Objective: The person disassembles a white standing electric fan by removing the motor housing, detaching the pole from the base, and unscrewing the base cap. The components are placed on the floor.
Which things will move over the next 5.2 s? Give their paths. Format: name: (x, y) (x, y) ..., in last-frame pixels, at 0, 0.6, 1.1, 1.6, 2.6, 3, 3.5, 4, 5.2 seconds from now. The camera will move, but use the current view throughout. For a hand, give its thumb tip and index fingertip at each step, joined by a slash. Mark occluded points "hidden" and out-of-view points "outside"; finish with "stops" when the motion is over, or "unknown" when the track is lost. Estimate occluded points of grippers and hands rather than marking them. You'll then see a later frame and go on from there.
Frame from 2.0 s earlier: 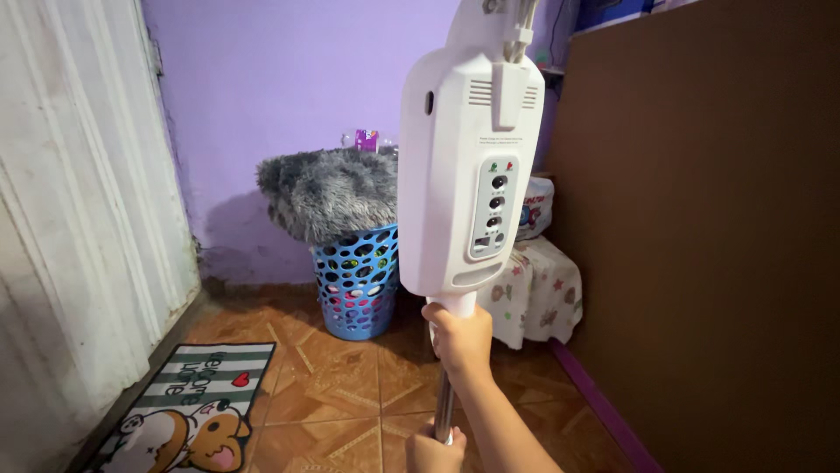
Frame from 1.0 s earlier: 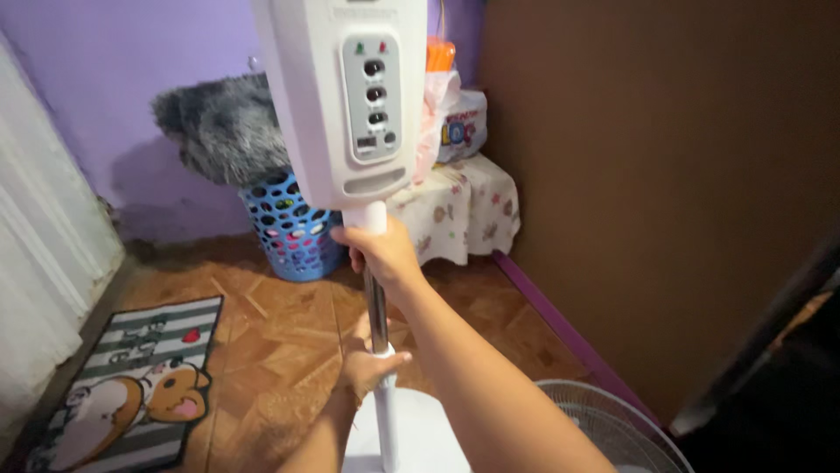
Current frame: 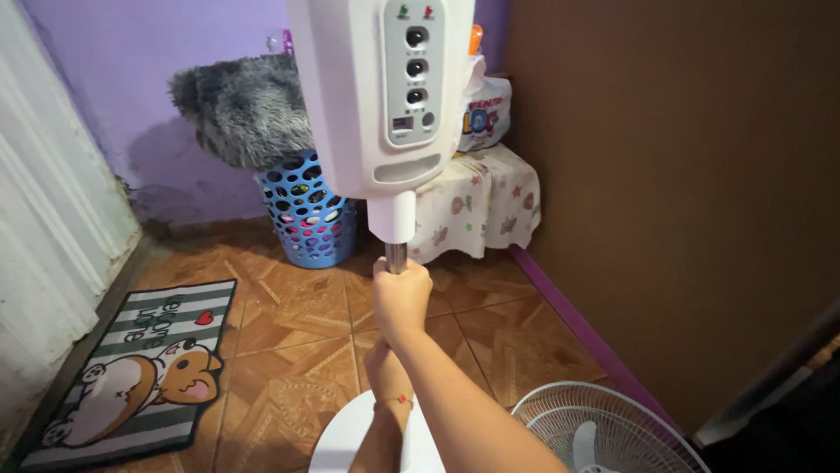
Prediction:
white standing fan with motor housing: (383, 95) (382, 101) (381, 106) (384, 112) (390, 117) (400, 114) (411, 99) (394, 74) (403, 75)
left hand: (415, 344)/(409, 347) (410, 346)/(401, 350) (414, 348)/(402, 348) (417, 374)/(410, 371) (420, 348)/(410, 348) (412, 348)/(401, 349) (334, 241)/(355, 224) (369, 223)/(374, 190) (363, 211)/(386, 211)
right hand: (381, 259)/(384, 281) (360, 266)/(377, 294) (366, 281)/(376, 298) (362, 294)/(382, 301) (384, 273)/(386, 294) (372, 285)/(381, 298) (376, 294)/(384, 302) (369, 279)/(402, 241) (369, 248)/(400, 208)

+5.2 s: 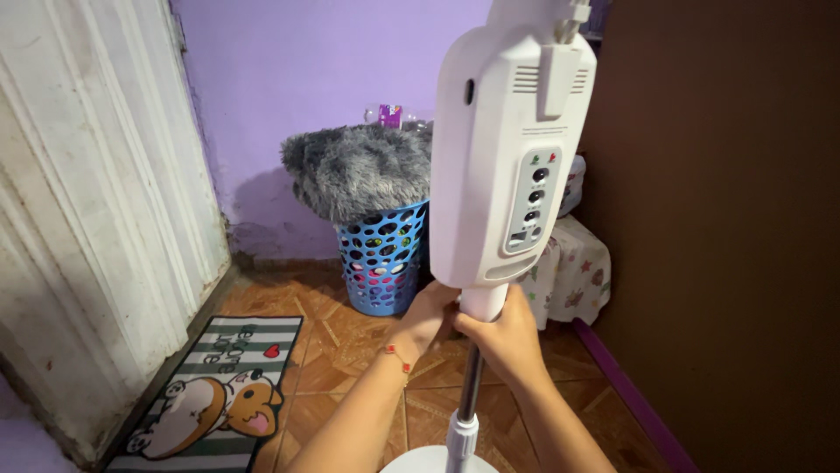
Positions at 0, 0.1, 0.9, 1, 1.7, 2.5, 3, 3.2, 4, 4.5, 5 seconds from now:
white standing fan with motor housing: (505, 166) (501, 171) (515, 171) (517, 169) (500, 162) (501, 156) (470, 164) (470, 159) (476, 158) (469, 170) (492, 179)
left hand: (454, 278)/(474, 281) (460, 274)/(478, 274) (470, 281)/(486, 282) (471, 281)/(487, 287) (459, 274)/(470, 265) (461, 266)/(489, 266) (435, 269)/(446, 258) (430, 265)/(439, 263) (438, 275)/(440, 269) (427, 301)/(424, 292) (437, 288)/(443, 301)
right hand: (459, 315)/(491, 281) (466, 302)/(499, 268) (493, 297)/(497, 254) (494, 300)/(497, 257) (451, 352)/(456, 362) (447, 420)/(452, 414) (437, 421)/(435, 417) (434, 419)/(433, 419) (434, 419)/(435, 420) (486, 315)/(462, 296) (506, 280)/(469, 254)

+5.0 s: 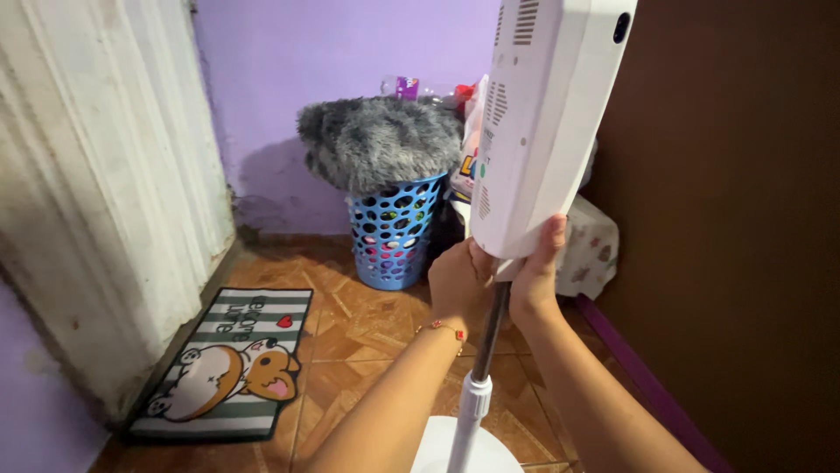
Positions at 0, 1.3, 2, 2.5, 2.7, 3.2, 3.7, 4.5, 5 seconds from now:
white standing fan with motor housing: (546, 129) (533, 145) (530, 146) (534, 143) (525, 150) (517, 178) (518, 158) (515, 158) (520, 146)
left hand: (485, 240)/(486, 255) (489, 263)/(483, 256) (495, 264)/(483, 254) (488, 261)/(477, 258) (483, 270)/(477, 253) (481, 269)/(472, 250) (482, 271)/(470, 243) (480, 275)/(471, 246) (473, 255)/(466, 275)
right hand: (563, 226)/(514, 208) (560, 227)/(520, 209) (559, 225)/(528, 199) (561, 226)/(523, 205) (554, 231)/(523, 202) (551, 233)/(519, 209) stops

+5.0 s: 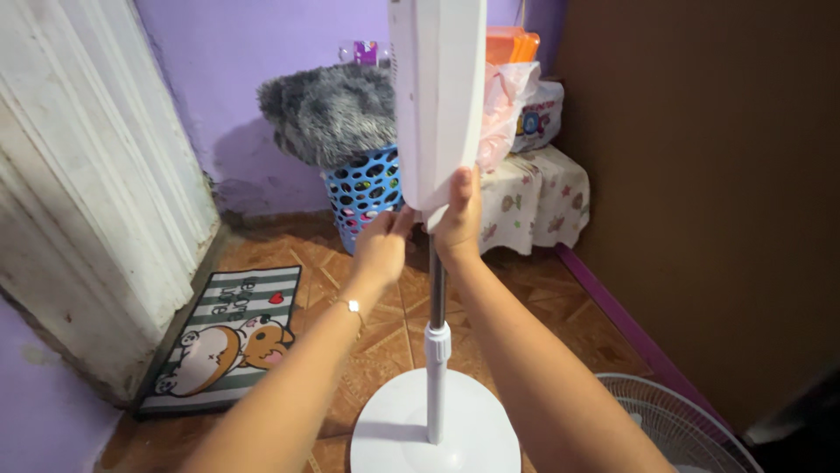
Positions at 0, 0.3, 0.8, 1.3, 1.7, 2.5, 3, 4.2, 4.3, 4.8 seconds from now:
left hand: (410, 208)/(409, 229) (418, 226)/(408, 198) (408, 206)/(410, 218) (413, 213)/(410, 216) (415, 223)/(406, 204) (419, 214)/(411, 198) (405, 206)/(408, 215) (418, 215)/(410, 201) (417, 210)/(410, 204) (412, 213)/(398, 197)

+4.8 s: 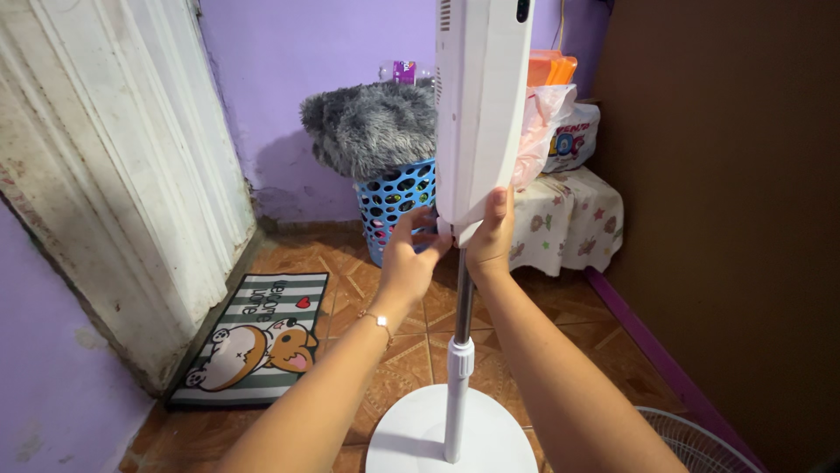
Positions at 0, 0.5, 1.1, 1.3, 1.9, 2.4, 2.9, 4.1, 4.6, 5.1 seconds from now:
left hand: (445, 232)/(433, 215) (439, 222)/(440, 235) (446, 235)/(439, 216) (441, 223)/(438, 212) (441, 241)/(416, 199) (440, 245)/(432, 217) (442, 230)/(440, 212) (442, 223)/(440, 229) (439, 245)/(435, 213) (433, 222)/(437, 234)

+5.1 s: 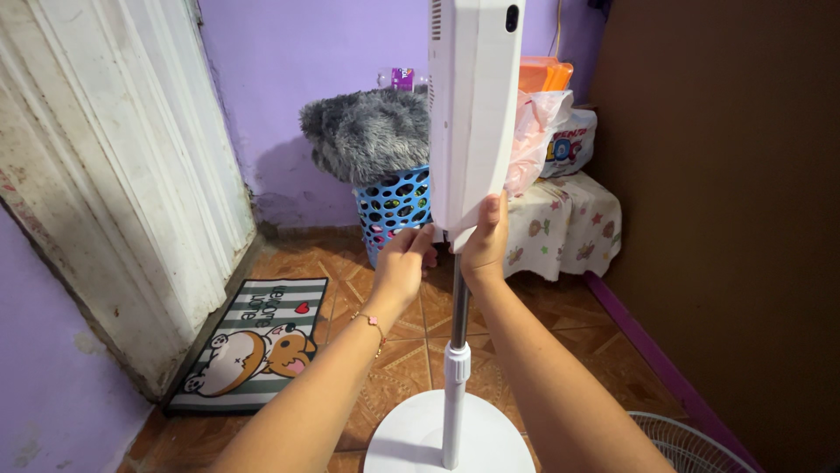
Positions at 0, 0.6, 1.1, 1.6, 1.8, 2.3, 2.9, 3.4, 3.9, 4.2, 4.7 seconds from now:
small white screw knob: (437, 234) (437, 233) (437, 233) (438, 236) (435, 235) (438, 235) (436, 234) (438, 236) (436, 232) (428, 229) (416, 237)
left hand: (430, 228)/(434, 239) (436, 230)/(438, 236) (436, 247)/(432, 222) (428, 228)/(429, 232) (438, 249)/(428, 217) (431, 224)/(439, 226) (440, 244)/(433, 220) (435, 224)/(441, 233) (444, 241)/(437, 219) (431, 230)/(435, 217) (398, 229)/(415, 237)

